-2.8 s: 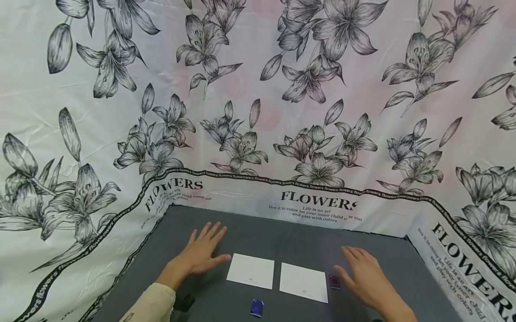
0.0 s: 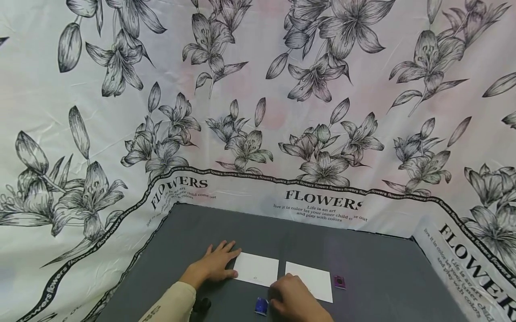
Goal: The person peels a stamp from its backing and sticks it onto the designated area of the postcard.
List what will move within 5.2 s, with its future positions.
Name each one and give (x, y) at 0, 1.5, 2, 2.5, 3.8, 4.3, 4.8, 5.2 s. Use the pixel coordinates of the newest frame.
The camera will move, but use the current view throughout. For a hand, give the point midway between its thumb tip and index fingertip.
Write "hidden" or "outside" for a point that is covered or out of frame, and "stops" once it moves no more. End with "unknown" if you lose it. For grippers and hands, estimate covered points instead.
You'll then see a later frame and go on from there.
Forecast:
blue stamp: (261, 306) (261, 307) (261, 300) (263, 292) (262, 280) (263, 277) stops
left hand: (244, 261) (244, 261) (244, 261) (244, 261) (246, 256) (256, 253) (263, 258) (265, 268)
right hand: (276, 298) (272, 299) (270, 291) (272, 283) (271, 274) (273, 271) stops

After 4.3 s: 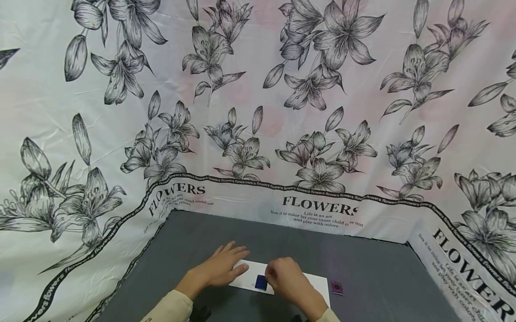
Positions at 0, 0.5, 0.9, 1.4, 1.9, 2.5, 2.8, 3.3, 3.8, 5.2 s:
left hand: (253, 258) (261, 263) (263, 274) (261, 273) (261, 273) (263, 273) (261, 271) (262, 276) stops

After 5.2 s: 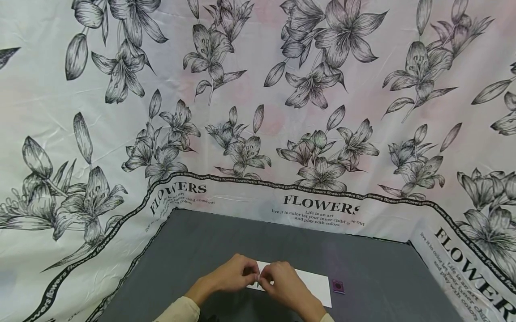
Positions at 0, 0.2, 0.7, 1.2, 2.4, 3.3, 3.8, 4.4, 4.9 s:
white stamp backing paper: hidden hidden hidden (263, 279) (269, 282) (263, 299) (262, 307) (261, 311) (259, 313)
right hand: (264, 279) (263, 279) (266, 278) (268, 277) (279, 281) (275, 294) (274, 303) stops

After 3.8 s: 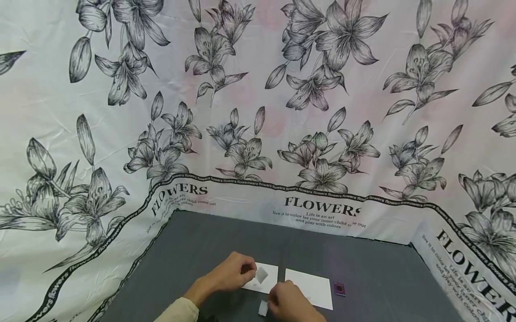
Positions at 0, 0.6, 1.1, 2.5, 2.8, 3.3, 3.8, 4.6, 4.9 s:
right hand: (275, 304) (273, 307) (272, 307) (271, 284) (268, 283) stops

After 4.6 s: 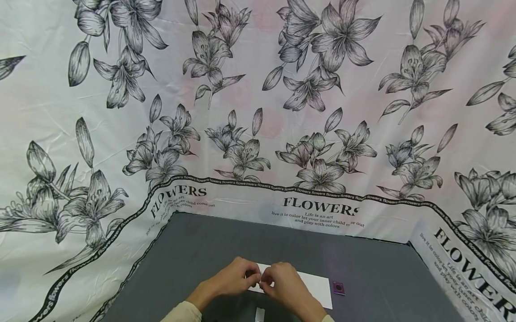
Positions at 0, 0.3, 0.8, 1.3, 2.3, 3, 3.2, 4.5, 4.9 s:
blue stamp: (260, 281) (261, 281) (262, 282) (261, 282) (264, 266) (269, 259) (269, 260) (271, 269) (270, 271)
left hand: (265, 279) (264, 279) (263, 275) (262, 276) (265, 262) (269, 255) (270, 256) (272, 266) (271, 267)
right hand: (265, 282) (266, 280) (268, 280) (270, 278) (274, 265) (278, 259) (278, 259) (280, 267) (279, 269)

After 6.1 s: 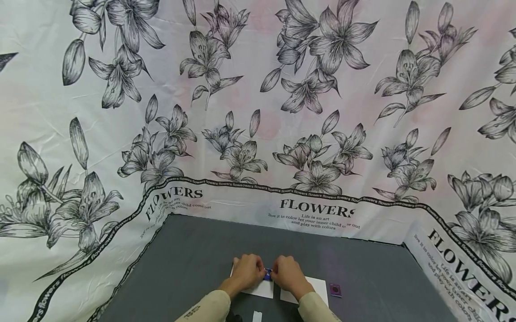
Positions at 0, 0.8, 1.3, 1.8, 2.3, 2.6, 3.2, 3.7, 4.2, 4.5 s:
left hand: (267, 270) (269, 269) (268, 273) (268, 272) (268, 273) (269, 272) (268, 273) (267, 271) (269, 259) (276, 259)
right hand: (278, 272) (277, 272) (275, 274) (275, 275) (276, 275) (276, 275) (277, 276) (277, 275) (282, 269) (290, 264)

